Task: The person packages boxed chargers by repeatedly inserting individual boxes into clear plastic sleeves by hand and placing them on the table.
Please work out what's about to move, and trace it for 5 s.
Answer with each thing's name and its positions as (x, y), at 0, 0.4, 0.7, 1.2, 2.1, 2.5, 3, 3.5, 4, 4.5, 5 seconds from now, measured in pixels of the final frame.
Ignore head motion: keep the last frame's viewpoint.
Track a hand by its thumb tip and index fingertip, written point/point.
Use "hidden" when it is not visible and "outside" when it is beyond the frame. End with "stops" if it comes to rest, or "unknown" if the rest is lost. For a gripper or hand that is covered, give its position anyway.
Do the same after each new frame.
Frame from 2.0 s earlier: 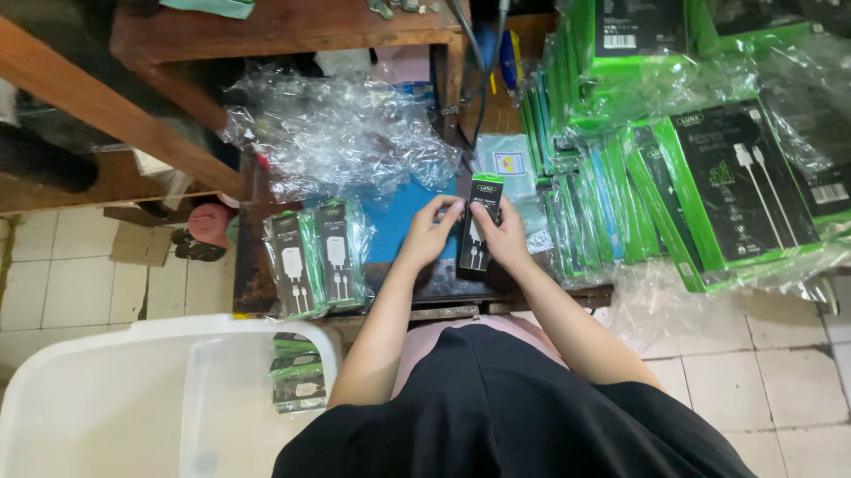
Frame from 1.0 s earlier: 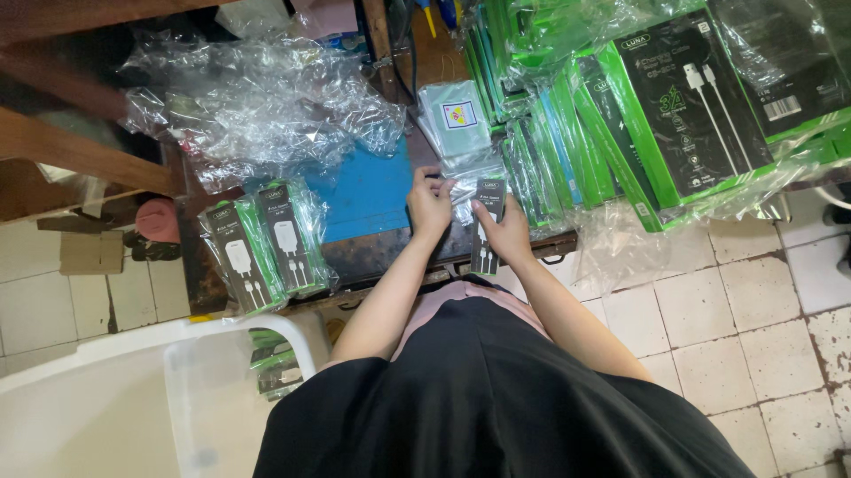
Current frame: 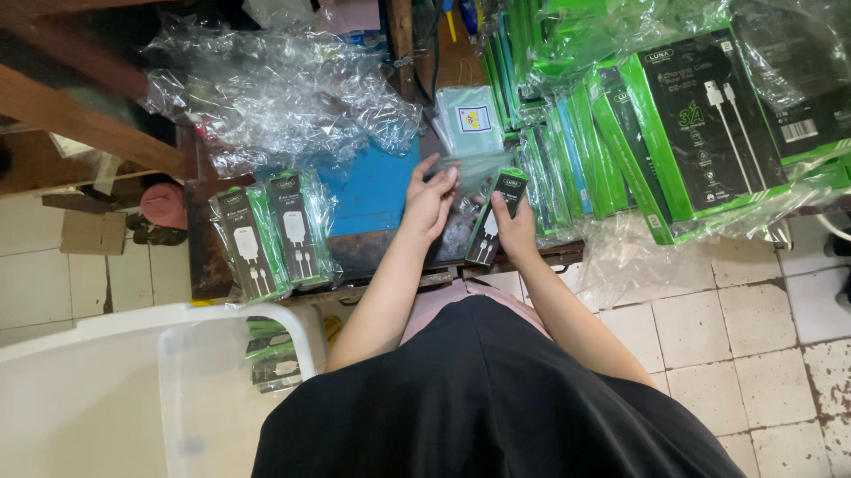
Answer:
black and green charger box: (495, 219) (499, 219) (498, 218) (491, 219) (498, 210) (507, 169) (520, 191) (456, 205) (447, 213) (445, 208) (497, 156)
clear plastic sleeve: (473, 186) (470, 199) (471, 197) (462, 175) (444, 167) (449, 180) (447, 187) (418, 219) stops
left hand: (453, 173)/(436, 153) (461, 186)/(462, 157) (456, 182)/(458, 159) (428, 160)/(434, 138) (391, 137)/(393, 127) (403, 153)/(401, 143) (420, 194)/(434, 173) (399, 191)/(385, 168) (394, 187)/(384, 175) (398, 192)/(401, 190) (404, 198)/(391, 191)
right hand: (497, 197)/(494, 189) (509, 197)/(498, 180) (493, 201)/(489, 187) (480, 197)/(486, 184) (483, 190)/(492, 183) (494, 152)/(512, 137) (543, 147)/(520, 130) (448, 202)/(447, 183) (436, 222)/(432, 195) (441, 211)/(441, 188) (545, 154)/(539, 134)

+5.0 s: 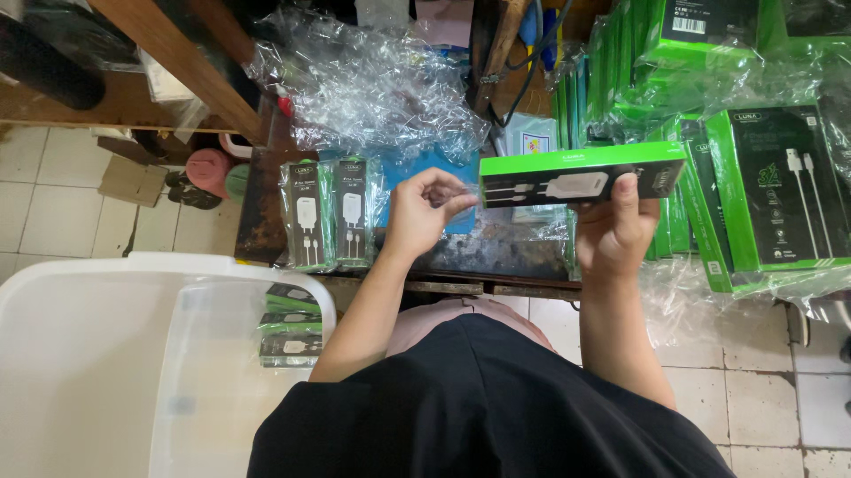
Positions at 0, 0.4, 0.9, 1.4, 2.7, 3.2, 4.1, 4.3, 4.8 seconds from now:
black and green charger box: (581, 175) (580, 169) (578, 179) (566, 182) (570, 181) (560, 182) (548, 181) (543, 187) (537, 191)
clear plastic sleeve: (476, 219) (483, 215) (480, 224) (477, 230) (474, 232) (470, 235) (459, 240) (452, 240) (438, 248)
left hand: (473, 200)/(461, 191) (471, 207)/(474, 186) (477, 221)/(473, 195) (474, 223)/(472, 200) (468, 214)/(454, 210) (473, 220)/(470, 203) (472, 229)/(468, 201) (468, 220)/(466, 194) (476, 224)/(472, 202)
right hand: (632, 182)/(627, 163) (616, 175)/(617, 162) (621, 184)/(619, 169) (611, 184)/(606, 169) (616, 180)/(607, 171) (603, 178)/(593, 174) (595, 169)/(579, 171) (586, 172)/(575, 172) (573, 171)/(568, 165)

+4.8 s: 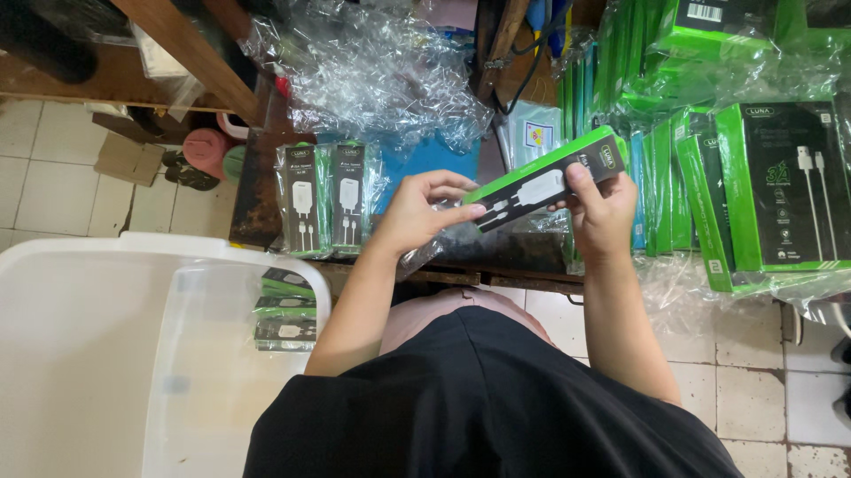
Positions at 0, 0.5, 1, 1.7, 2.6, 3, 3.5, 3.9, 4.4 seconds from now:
black and green charger box: (543, 181) (473, 224) (494, 199) (482, 203) (473, 217) (462, 225) (475, 221) (474, 219) (377, 208)
clear plastic sleeve: (439, 236) (469, 230) (489, 199) (481, 200) (485, 211) (462, 217) (474, 213) (472, 217) (377, 205)
left hand: (478, 213)/(475, 190) (494, 199)/(486, 178) (483, 235)/(471, 215) (481, 221)/(470, 201) (490, 226)/(484, 196) (436, 181)/(445, 178) (473, 232)/(474, 189) (469, 228)/(461, 199) (385, 197)/(361, 187)
right hand: (581, 160)/(575, 154) (479, 231)/(501, 164) (515, 175)/(540, 139) (509, 180)/(522, 156) (533, 183)/(549, 173) (478, 235)/(475, 210) (485, 228)/(491, 182) (480, 228)/(486, 207) (401, 219)/(401, 220)

